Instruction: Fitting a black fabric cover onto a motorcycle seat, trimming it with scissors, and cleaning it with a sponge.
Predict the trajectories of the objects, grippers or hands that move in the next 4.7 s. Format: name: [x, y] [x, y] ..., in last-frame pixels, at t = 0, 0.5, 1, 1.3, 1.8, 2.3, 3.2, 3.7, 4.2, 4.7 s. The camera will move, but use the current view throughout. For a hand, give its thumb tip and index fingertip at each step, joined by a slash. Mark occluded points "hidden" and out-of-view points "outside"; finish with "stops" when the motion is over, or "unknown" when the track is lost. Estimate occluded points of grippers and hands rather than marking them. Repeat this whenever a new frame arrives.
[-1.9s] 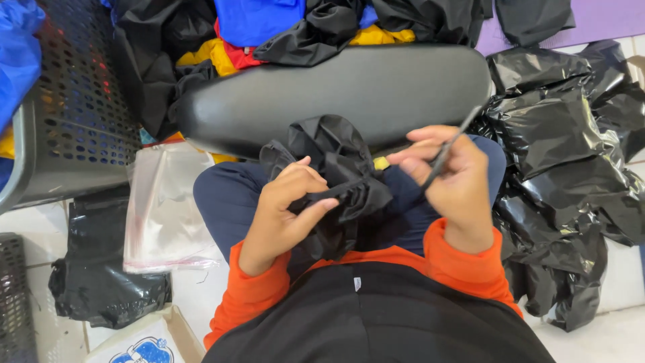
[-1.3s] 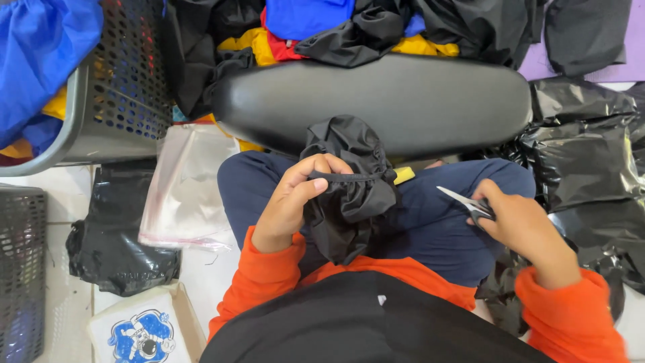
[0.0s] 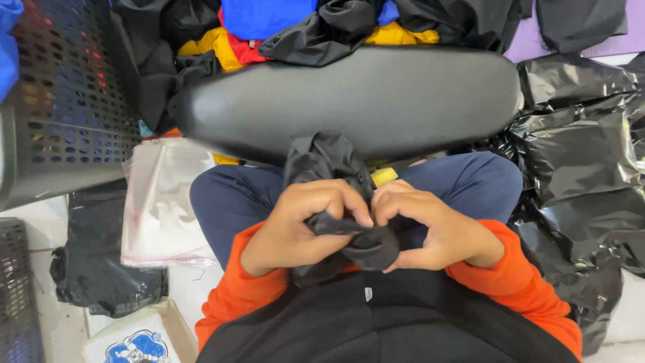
black fabric seat cover: [335, 207] [349, 147] [339, 123] [341, 116] [338, 104] [346, 92] [345, 106] [346, 95] [326, 87] [350, 122]
left hand: [364, 228]/[328, 235] [328, 139]/[313, 48] [323, 85]/[323, 76] [321, 80]/[321, 74] [322, 78]/[322, 78] [322, 76]/[332, 67] [314, 86]/[321, 79] [283, 110]/[287, 106] [204, 62]/[206, 78] [265, 151]/[253, 146]
right hand: [382, 270]/[376, 226] [376, 119]/[380, 113] [377, 98]/[373, 89] [376, 107]/[369, 84] [361, 99]/[364, 88] [389, 88]/[389, 99] [381, 86]/[395, 84] [434, 27]/[444, 45] [388, 160]/[390, 152] [413, 117]/[417, 110]

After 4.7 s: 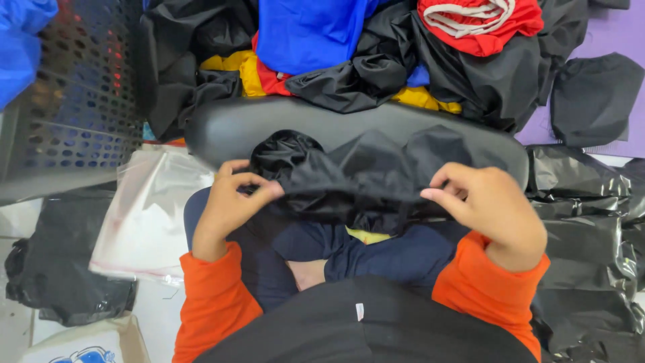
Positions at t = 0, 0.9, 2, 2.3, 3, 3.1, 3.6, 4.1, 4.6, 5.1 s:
black fabric seat cover: [368, 179] [363, 174] [350, 174] [345, 167] [339, 160] [339, 159] [338, 162] [344, 166] [348, 164] [376, 157]
left hand: [276, 189]/[264, 180] [240, 151]/[240, 143] [212, 137]/[210, 148] [198, 119]/[189, 118] [200, 115]/[204, 123] [199, 117]/[207, 128] [207, 170]/[206, 167] [223, 126]/[221, 120] [334, 129]/[334, 121] [358, 111]/[356, 107]
right hand: [431, 191]/[436, 183] [390, 254]/[379, 225] [358, 204]/[368, 189] [351, 182]/[355, 169] [349, 178]/[346, 152] [349, 178]/[347, 150] [348, 176]/[347, 146] [360, 156]/[358, 153] [388, 152]/[392, 149] [526, 136]/[506, 128]

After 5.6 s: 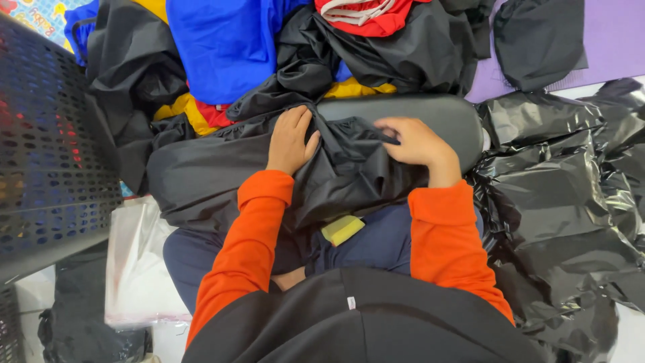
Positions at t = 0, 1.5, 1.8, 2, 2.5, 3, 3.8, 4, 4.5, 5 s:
black fabric seat cover: [312, 171] [321, 156] [317, 155] [316, 157] [312, 157] [308, 158] [303, 162] [303, 168] [301, 165] [301, 162]
yellow sponge: [343, 230] [343, 230] [343, 230] [343, 230] [343, 230] [343, 230] [343, 230] [345, 234] [339, 251] [323, 207]
left hand: [319, 130]/[312, 111] [312, 96]/[305, 107] [312, 97]/[302, 98] [310, 100]/[295, 98] [304, 105]/[299, 101] [302, 100]/[299, 101] [329, 220]/[327, 194] [322, 215]/[318, 206] [310, 225]/[299, 188] [310, 192]/[306, 165]
right hand: [386, 146]/[380, 130] [468, 116]/[466, 130] [474, 155]/[464, 154] [469, 176]/[471, 165] [393, 188]/[400, 181] [392, 203]/[389, 199] [369, 211]/[375, 218] [353, 234]/[362, 221] [362, 250]/[365, 246] [331, 211]/[328, 184]

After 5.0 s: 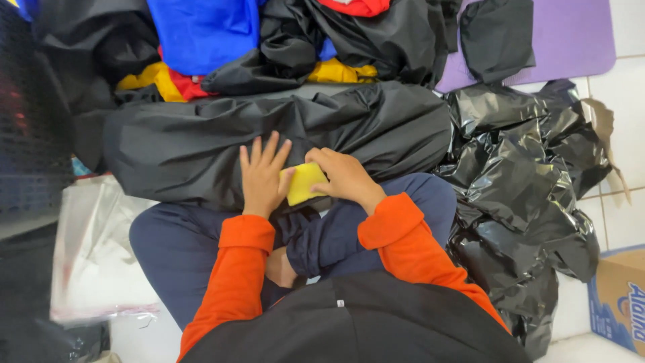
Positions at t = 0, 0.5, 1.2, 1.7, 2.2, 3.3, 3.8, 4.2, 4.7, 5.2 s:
black fabric seat cover: [282, 139] [281, 141] [276, 143] [278, 141] [279, 141] [277, 144] [268, 146] [267, 144] [269, 144] [256, 143]
yellow sponge: [305, 184] [379, 118] [469, 81] [455, 78] [478, 105] [473, 121] [443, 97] [309, 132] [367, 130] [407, 110]
left hand: [291, 169]/[287, 142] [319, 164]/[314, 133] [307, 144]/[283, 103] [284, 124]/[285, 105] [283, 124]/[284, 106] [282, 124]/[282, 107] [282, 126]/[283, 108] [281, 125]/[281, 107] [283, 125]/[281, 107] [192, 137]/[183, 126]
right hand: [313, 188]/[310, 161] [378, 139]/[396, 110] [457, 90]/[488, 73] [445, 83]/[463, 70] [471, 105]/[490, 96] [466, 125]/[485, 119] [439, 99]/[451, 88] [316, 129]/[318, 115] [371, 126]/[382, 108] [407, 108]/[420, 97]

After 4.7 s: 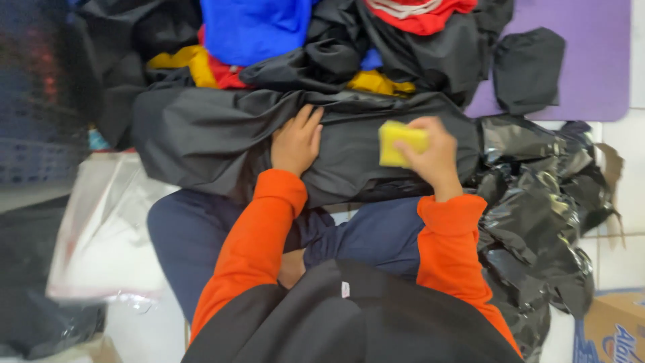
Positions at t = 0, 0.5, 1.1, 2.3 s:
black fabric seat cover: [302, 143] [293, 141] [282, 142] [253, 131]
yellow sponge: [402, 144] [445, 130] [334, 129] [185, 92]
left hand: [320, 127]/[321, 108] [229, 125]/[222, 113] [201, 111]/[189, 102] [185, 168]/[133, 123]
right hand: [406, 140]/[421, 125] [442, 129]/[458, 119] [336, 128]/[343, 117] [186, 93]/[174, 76]

